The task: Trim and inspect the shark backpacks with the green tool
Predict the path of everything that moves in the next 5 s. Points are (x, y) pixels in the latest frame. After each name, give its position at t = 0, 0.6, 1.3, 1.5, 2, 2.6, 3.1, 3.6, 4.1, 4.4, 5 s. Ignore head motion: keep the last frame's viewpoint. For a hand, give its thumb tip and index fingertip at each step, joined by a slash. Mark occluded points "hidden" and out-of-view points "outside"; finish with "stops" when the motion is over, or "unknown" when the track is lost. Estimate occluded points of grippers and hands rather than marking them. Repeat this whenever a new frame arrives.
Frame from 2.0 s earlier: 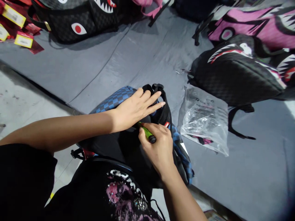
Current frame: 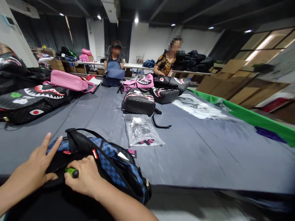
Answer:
blue checkered shark backpack: (85, 178) (95, 181) (89, 176) (88, 174) (85, 170) (84, 169) (85, 169) stops
green pen-shaped trimming tool: (71, 172) (79, 164) (71, 164) (68, 163) (69, 162) (72, 161) (73, 160) (72, 161) (72, 160) (69, 159) (73, 160)
left hand: (52, 165)/(60, 139) (59, 157)/(71, 134) (54, 158)/(68, 132) (57, 155)/(70, 133) (60, 152)/(72, 132) stops
right hand: (64, 176)/(67, 171) (72, 166)/(70, 165) (66, 166)/(63, 163) (63, 165)/(60, 162) (65, 163)/(62, 160) (65, 163)/(62, 159) stops

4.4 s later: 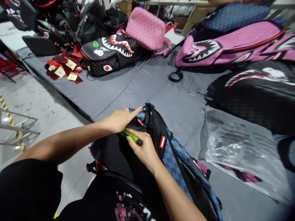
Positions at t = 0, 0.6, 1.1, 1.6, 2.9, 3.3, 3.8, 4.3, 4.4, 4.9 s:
blue checkered shark backpack: (147, 160) (147, 159) (135, 154) (145, 163) (136, 159) (134, 156) (128, 146) (133, 137) stops
green pen-shaped trimming tool: (133, 137) (136, 139) (142, 139) (219, 175) (145, 138) (135, 136) (129, 132) (123, 127) stops
small pink and black tag: (202, 168) (202, 168) (202, 168) (207, 169) (136, 134) hidden hidden hidden hidden hidden
left hand: (124, 122)/(140, 108) (124, 121)/(140, 108) (124, 118)/(137, 106) (124, 121)/(139, 107) (115, 135)/(117, 113) (115, 138)/(114, 119) (114, 135)/(113, 119) (113, 134)/(110, 121) (113, 135)/(111, 121) (116, 134)/(110, 119)
right hand: (130, 138)/(126, 131) (131, 138)/(127, 130) (140, 139)/(136, 132) (209, 174)/(210, 167) (142, 135)/(135, 133) (138, 138)/(133, 139) (135, 135)/(129, 132) (121, 132)/(121, 131) (120, 130)/(121, 129) (121, 130)/(121, 132)

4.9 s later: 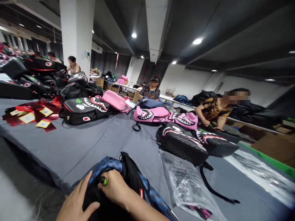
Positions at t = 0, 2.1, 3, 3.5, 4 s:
blue checkered shark backpack: (113, 193) (288, 176) (116, 148) (117, 136) (136, 123)
green pen-shaped trimming tool: (104, 180) hidden (148, 174) (145, 169) (164, 144)
right hand: (100, 188)/(99, 191) (191, 210)/(174, 177) (141, 158)/(140, 164) (138, 154)/(138, 160) (158, 133)/(158, 139)

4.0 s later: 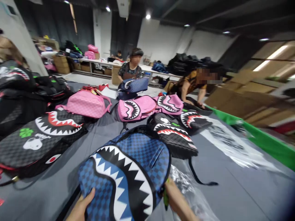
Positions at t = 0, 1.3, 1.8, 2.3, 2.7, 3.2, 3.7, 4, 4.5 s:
blue checkered shark backpack: (124, 172) (183, 107) stops
green pen-shaped trimming tool: (166, 192) (219, 210) outside outside outside outside outside outside outside
light pink shark backpack: (86, 103) (86, 103) (86, 103) (86, 182) (92, 186) (91, 179) (112, 204) (116, 219) outside
right hand: (154, 169)/(155, 174) (218, 199)/(218, 207) outside outside/(206, 216) (191, 216)/(189, 208) outside outside outside outside

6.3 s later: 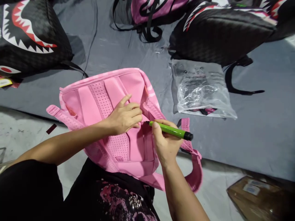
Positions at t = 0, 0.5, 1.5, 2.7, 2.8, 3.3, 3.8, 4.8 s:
green pen-shaped trimming tool: (169, 130) (167, 126) (165, 124) (167, 128) (175, 139) (179, 194) (208, 199) (142, 151)
light pink shark backpack: (113, 123) (110, 116) (110, 114) (114, 120) (114, 123) (106, 158) (136, 173) (136, 157)
left hand: (141, 123)/(137, 121) (140, 122)/(137, 120) (140, 122)/(137, 121) (141, 119)/(132, 113) (139, 116)/(127, 108) (139, 141)/(107, 123) (137, 131)/(119, 130) (128, 122)/(151, 99)
right hand: (153, 121)/(154, 121) (151, 119)/(152, 120) (151, 117)/(152, 119) (153, 124)/(153, 123) (158, 132)/(158, 129) (154, 173)/(158, 166) (168, 169)/(171, 165) (133, 143)/(132, 139)

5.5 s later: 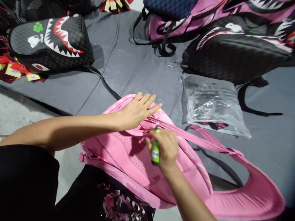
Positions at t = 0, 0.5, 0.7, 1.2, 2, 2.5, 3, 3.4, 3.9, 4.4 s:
green pen-shaped trimming tool: (156, 147) (159, 106) (154, 114) (168, 130) (154, 130) (154, 131) (153, 126) (148, 130) (142, 127) (140, 129)
light pink shark backpack: (143, 153) (140, 151) (140, 150) (137, 149) (139, 147) (138, 146) (138, 146) (145, 151) (149, 158) (152, 155)
left hand: (144, 116)/(160, 104) (144, 114)/(157, 99) (142, 117)/(160, 101) (143, 116)/(157, 101) (142, 116)/(156, 100) (141, 115)/(156, 100) (141, 112)/(155, 100) (127, 119)/(148, 95) (124, 113)/(146, 96) (122, 111)/(145, 97)
right hand: (150, 136)/(152, 128) (148, 118)/(156, 103) (146, 120)/(158, 102) (159, 130)/(160, 125) (149, 129)/(141, 126) (148, 129)/(141, 126) (145, 126)/(140, 123) (142, 127)/(137, 122) (138, 127)/(132, 121) (135, 128)/(131, 123)

